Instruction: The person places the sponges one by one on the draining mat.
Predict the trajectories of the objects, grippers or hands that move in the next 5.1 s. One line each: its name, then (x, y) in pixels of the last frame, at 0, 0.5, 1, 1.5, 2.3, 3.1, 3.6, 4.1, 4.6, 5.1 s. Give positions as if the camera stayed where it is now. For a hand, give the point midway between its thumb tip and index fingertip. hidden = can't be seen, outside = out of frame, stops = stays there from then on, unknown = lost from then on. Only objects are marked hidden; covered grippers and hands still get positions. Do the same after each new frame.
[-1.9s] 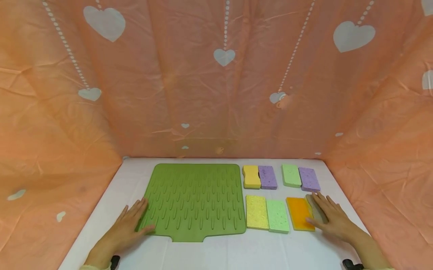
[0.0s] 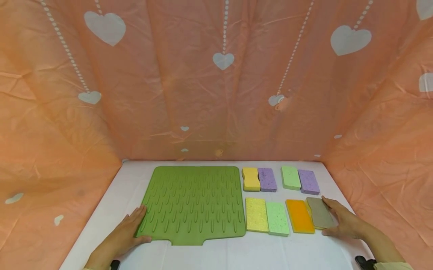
gray and yellow scouring sponge: (321, 213) (324, 209) (313, 200) (287, 191) (247, 184) (213, 180) (195, 181) (185, 179) (177, 179) (172, 178)
right hand: (320, 216) (323, 211) (314, 203) (288, 193) (247, 184) (212, 180) (195, 179) (184, 178) (177, 177) (172, 176)

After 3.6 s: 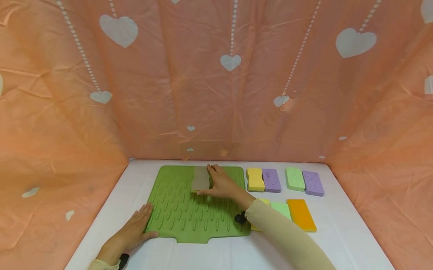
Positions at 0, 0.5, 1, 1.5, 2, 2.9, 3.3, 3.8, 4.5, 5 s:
gray and yellow scouring sponge: (201, 179) (190, 178) (182, 178) (178, 176) (175, 176) stops
right hand: (200, 178) (189, 176) (182, 176) (178, 175) (175, 175) (171, 174) (173, 173) (180, 169) (202, 165) (220, 172)

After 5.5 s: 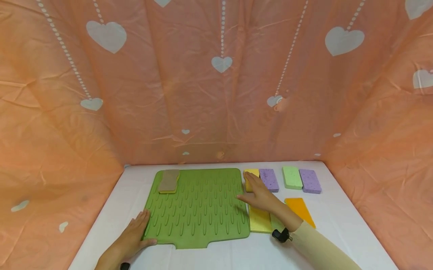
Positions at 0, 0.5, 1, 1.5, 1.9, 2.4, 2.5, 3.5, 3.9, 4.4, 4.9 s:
orange sponge: (300, 212) (300, 212) (300, 212) (300, 212) (300, 212) (299, 214) (299, 214) (301, 213) (303, 210) (297, 202) (284, 196)
right hand: (239, 184) (262, 190) (282, 197) (294, 206) (296, 210) (295, 213) (295, 213) (298, 215) (301, 211) (295, 205) (282, 197)

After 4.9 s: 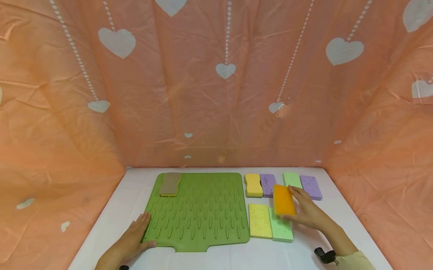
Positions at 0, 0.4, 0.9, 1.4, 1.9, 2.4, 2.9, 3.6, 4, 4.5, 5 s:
orange sponge: (284, 201) (272, 196) (255, 193) (241, 192) (228, 190) (217, 190) (206, 189) (198, 186) (195, 185) (193, 185) (191, 185)
right hand: (283, 202) (271, 197) (254, 194) (238, 192) (226, 190) (214, 189) (203, 188) (195, 185) (193, 184) (190, 184) (189, 184)

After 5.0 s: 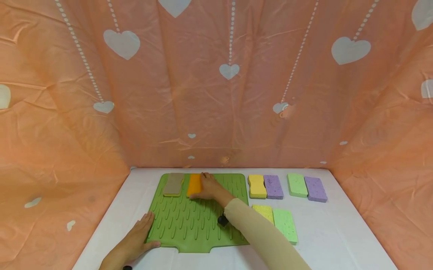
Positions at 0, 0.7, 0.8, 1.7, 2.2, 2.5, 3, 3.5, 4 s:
right hand: (192, 184) (193, 184) (193, 183) (211, 179) (221, 174) (232, 175) (250, 179) (265, 181) (279, 183)

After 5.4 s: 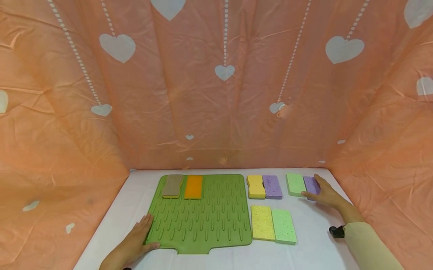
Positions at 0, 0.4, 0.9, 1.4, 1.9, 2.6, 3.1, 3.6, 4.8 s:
purple sponge: (313, 187) (313, 187) (313, 187) (313, 189) (314, 190) (315, 192) (310, 189) (298, 186) (269, 183)
right hand: (307, 185) (308, 185) (308, 186) (310, 191) (312, 192) (314, 193) (309, 191) (295, 189) (266, 183)

